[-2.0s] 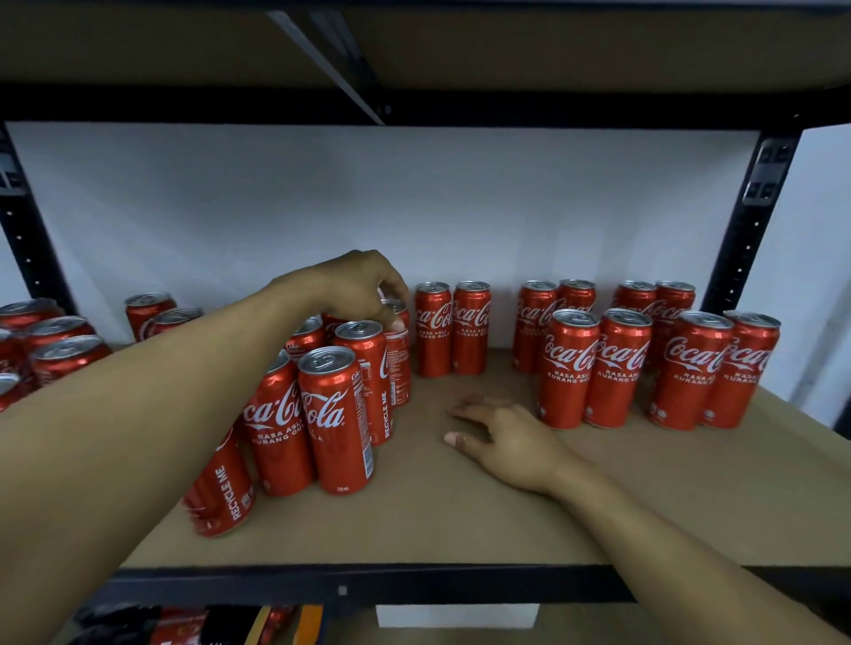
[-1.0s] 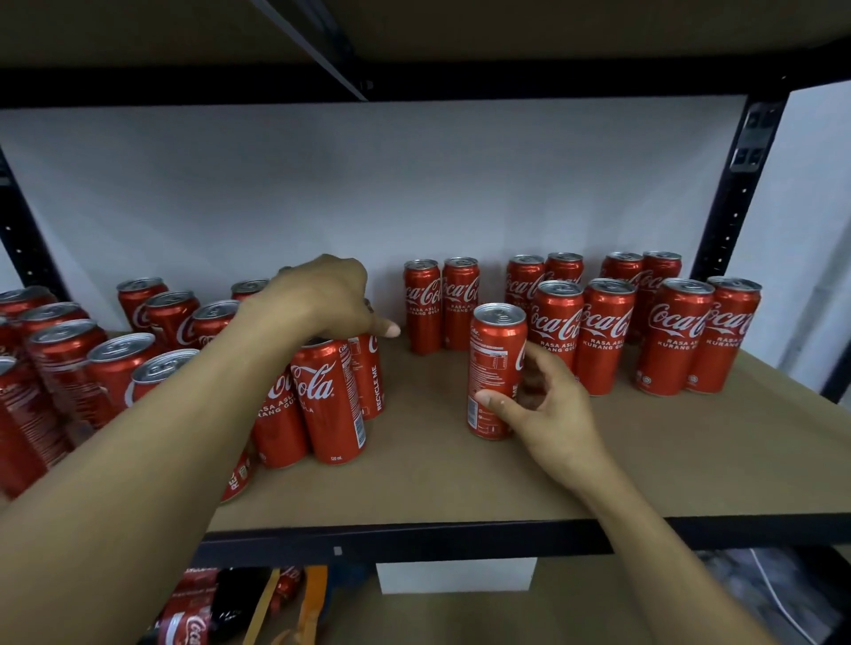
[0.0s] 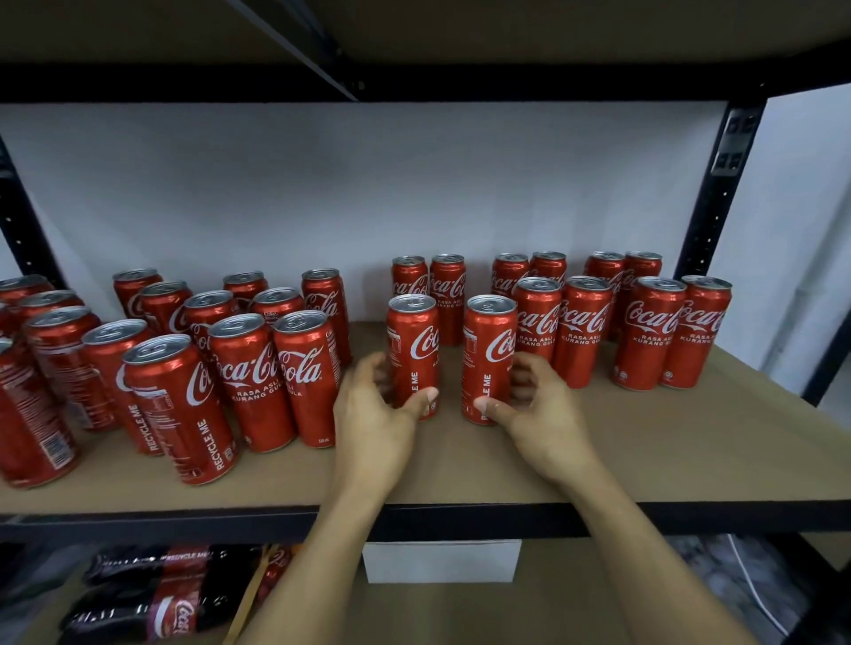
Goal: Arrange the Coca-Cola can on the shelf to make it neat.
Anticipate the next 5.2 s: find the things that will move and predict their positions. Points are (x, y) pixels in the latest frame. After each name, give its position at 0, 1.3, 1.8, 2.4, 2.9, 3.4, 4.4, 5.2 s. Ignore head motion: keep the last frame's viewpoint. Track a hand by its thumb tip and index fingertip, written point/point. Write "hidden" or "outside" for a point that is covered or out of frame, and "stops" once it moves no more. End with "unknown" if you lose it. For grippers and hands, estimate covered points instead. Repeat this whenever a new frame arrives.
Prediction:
red Coca-Cola can: (488, 360) (462, 333) (462, 335) stops
red Coca-Cola can: (414, 356) (405, 336) (414, 338) stops
red Coca-Cola can: (179, 410) (179, 410) (179, 410) (179, 410) (179, 410) (179, 410) (179, 410) (155, 409)
left hand: (437, 392)/(389, 351) (430, 366)/(387, 345) (431, 374)/(394, 340) (425, 374)/(395, 344) (422, 374)/(394, 342) (423, 374)/(392, 341) (210, 392)/(154, 343) (201, 454)/(130, 414)
right hand: (476, 403)/(503, 355) (460, 374)/(480, 333) (450, 374)/(478, 338) (447, 377)/(473, 342) (446, 376)/(476, 341) (449, 375)/(478, 339) (389, 458)/(403, 418) (297, 417)/(342, 363)

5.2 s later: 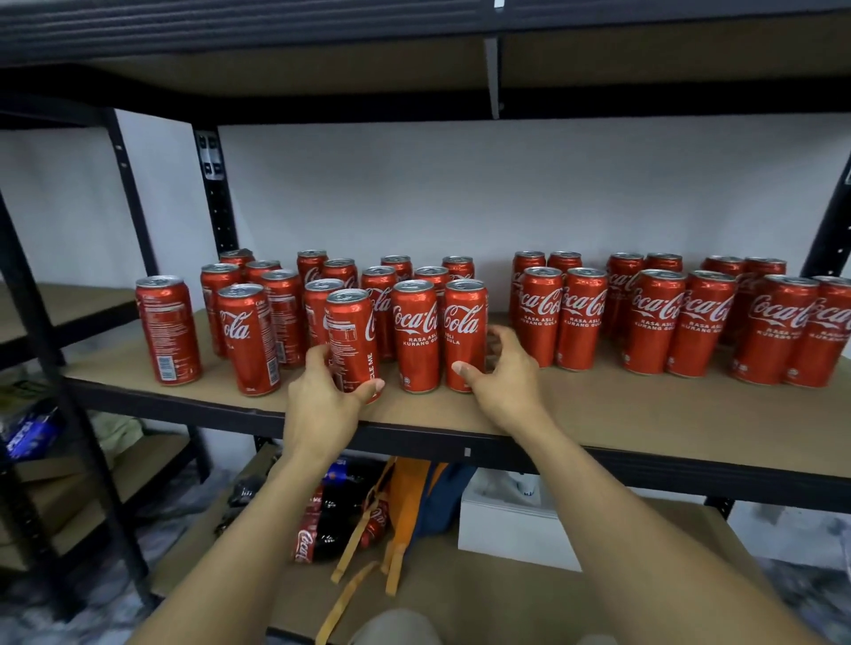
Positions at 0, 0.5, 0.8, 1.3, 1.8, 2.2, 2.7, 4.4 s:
red Coca-Cola can: (464, 335) (471, 335) (471, 332) (472, 331) (476, 331) (486, 334) (503, 336) (504, 336)
red Coca-Cola can: (416, 336) (416, 336) (416, 336) (399, 327) (382, 323) stops
red Coca-Cola can: (432, 282) (432, 282) (432, 282) (432, 282) (432, 282) (432, 282) (438, 312) (405, 288)
red Coca-Cola can: (396, 269) (396, 269) (396, 269) (396, 269) (396, 269) (396, 269) hidden (362, 269)
left hand: (383, 381)/(332, 346) (374, 374)/(324, 343) (404, 313)/(371, 274) (417, 306)/(411, 267) (399, 299)/(391, 269) (417, 288)/(406, 250) (445, 292)/(448, 249) (356, 268)/(364, 253)
right hand: (452, 363)/(486, 327) (458, 363)/(493, 325) (461, 360)/(492, 323) (461, 361)/(492, 321) (467, 359)/(497, 320) (477, 361)/(509, 322) (493, 366)/(522, 324) (490, 375)/(517, 327)

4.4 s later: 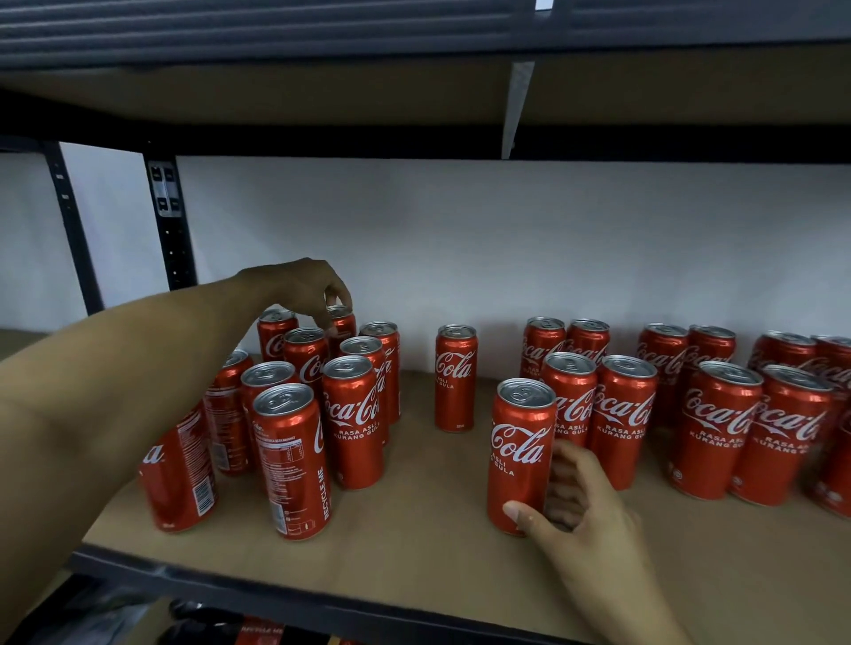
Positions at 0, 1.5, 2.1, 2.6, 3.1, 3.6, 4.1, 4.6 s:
red Coca-Cola can: (520, 456) (485, 445) (470, 415) (473, 371) (475, 367) stops
red Coca-Cola can: (455, 378) (449, 377) (426, 374) (423, 367) (429, 364) (435, 359) stops
left hand: (330, 335)/(342, 315) (444, 347)/(463, 322) (426, 352)/(450, 322) (428, 350)/(444, 314) (435, 351)/(450, 316) (439, 342)/(450, 311) stops
right hand: (501, 516)/(540, 451) (472, 486)/(526, 402) (463, 398)/(434, 346) (478, 355)/(455, 322) (476, 346)/(459, 316) (492, 347)/(460, 322) (487, 346)/(462, 313) (491, 341)/(466, 314)

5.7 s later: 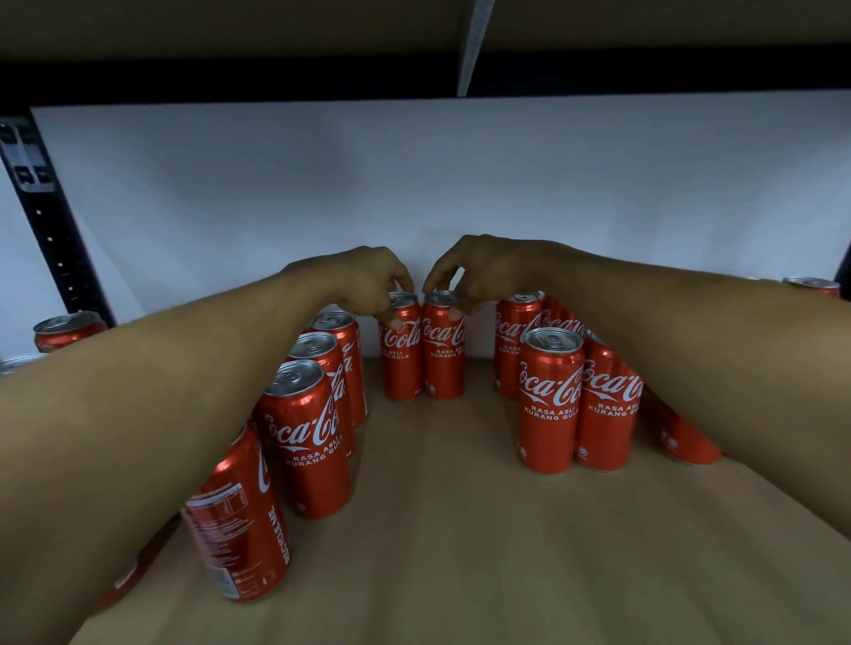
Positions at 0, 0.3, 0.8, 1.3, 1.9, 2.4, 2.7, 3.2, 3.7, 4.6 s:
red Coca-Cola can: (443, 346) (440, 347) (440, 347) (439, 349) (438, 348) (434, 346) (434, 346) (434, 348) (437, 386) (437, 386)
red Coca-Cola can: (346, 363) (346, 363) (346, 363) (346, 363) (346, 363) (346, 363) (346, 363) (346, 363) (346, 363) (432, 395)
red Coca-Cola can: (402, 347) (398, 347) (396, 349) (394, 350) (394, 346) (392, 347) (394, 347) (392, 347) (392, 385) (392, 385)
left hand: (399, 320)/(411, 282) (393, 324)/(409, 280) (412, 315)/(400, 288) (405, 320)/(407, 285) (406, 315)/(406, 280) (404, 316)/(407, 279) (405, 316)/(406, 279) (402, 321)/(406, 281) (320, 336)/(310, 313) (345, 355)/(345, 324)
right hand: (453, 313)/(424, 289) (457, 313)/(424, 290) (447, 311)/(432, 285) (443, 310)/(438, 284) (442, 308)/(436, 283) (439, 303)/(436, 288) (441, 306)/(438, 290) (442, 308)/(438, 292) (381, 319)/(346, 285) (443, 365)/(397, 331)

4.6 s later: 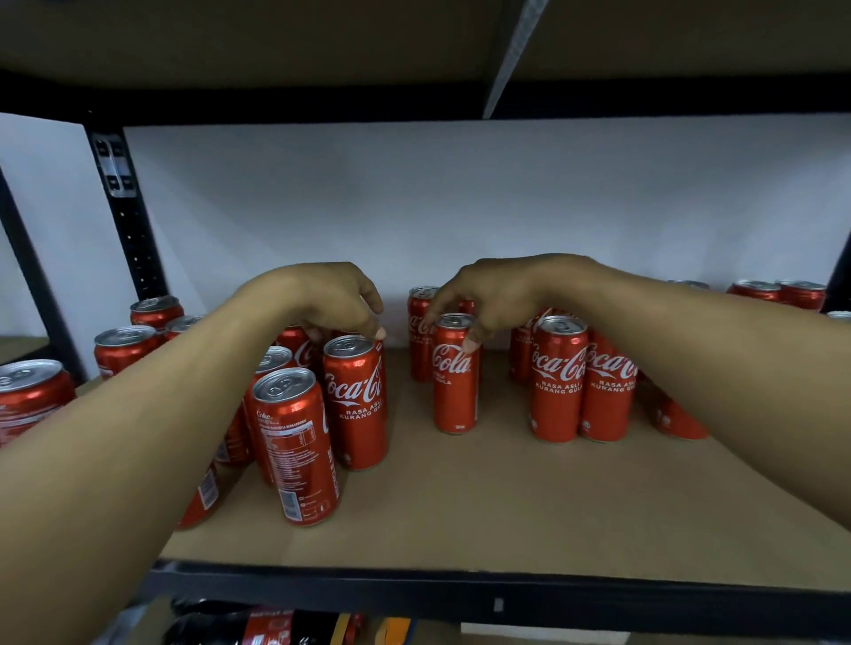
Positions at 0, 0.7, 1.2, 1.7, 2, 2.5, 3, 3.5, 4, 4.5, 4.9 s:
red Coca-Cola can: (455, 374) (491, 376) (491, 378) (492, 379) (487, 379) (488, 378) (488, 379) (484, 378) (478, 378) stops
red Coca-Cola can: (370, 346) (397, 377) (420, 377) stops
left hand: (386, 333)/(384, 309) (411, 329)/(412, 315) (442, 327)/(429, 315) (430, 349)/(432, 307) (446, 343)/(442, 307) (436, 350)/(440, 306) (438, 352)/(449, 310) (438, 353)/(453, 313) (435, 350)/(442, 311) (433, 351)/(440, 314) (424, 341)/(429, 298)
right hand: (467, 345)/(428, 316) (509, 348)/(465, 319) (487, 351)/(468, 318) (466, 341)/(487, 316) (498, 342)/(461, 323) (491, 343)/(461, 320) (493, 349)/(462, 320) (485, 346)/(459, 317) (478, 344)/(456, 316) (475, 343)/(453, 314) (469, 340)/(451, 305)

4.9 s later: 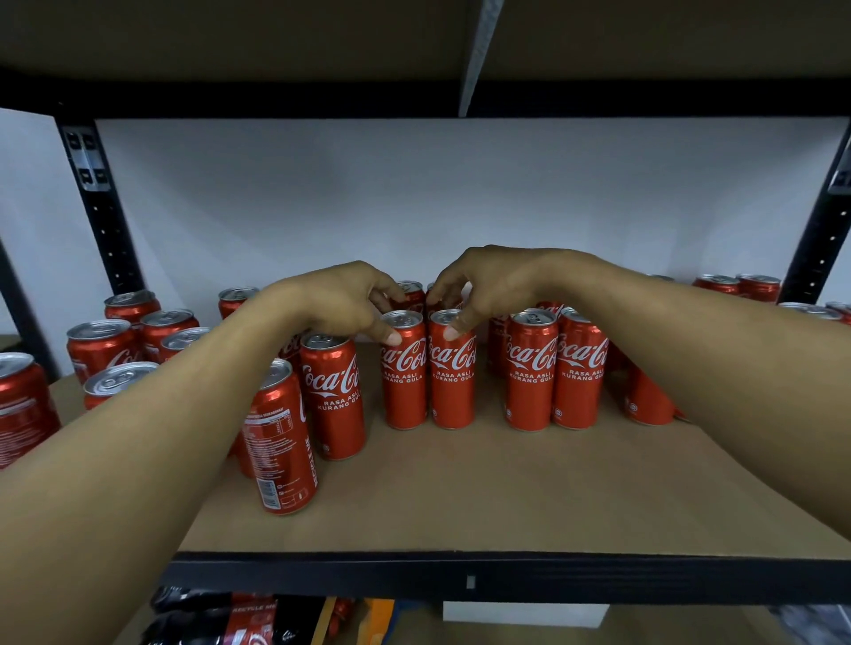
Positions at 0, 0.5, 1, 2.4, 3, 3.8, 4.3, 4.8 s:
red Coca-Cola can: (332, 395) (332, 395) (342, 396) (395, 407) (350, 335) (357, 330) stops
left hand: (401, 332)/(407, 291) (291, 356)/(289, 332) (284, 386)/(295, 352) (294, 333)/(298, 299) (278, 308)/(281, 290) (304, 305)/(323, 284) (313, 303)/(284, 295) (329, 297)/(300, 289)
right hand: (445, 331)/(428, 298) (359, 332)/(338, 298) (333, 379)/(304, 336) (400, 380)/(366, 331) (340, 308)/(317, 276) (351, 300)/(332, 279) stops

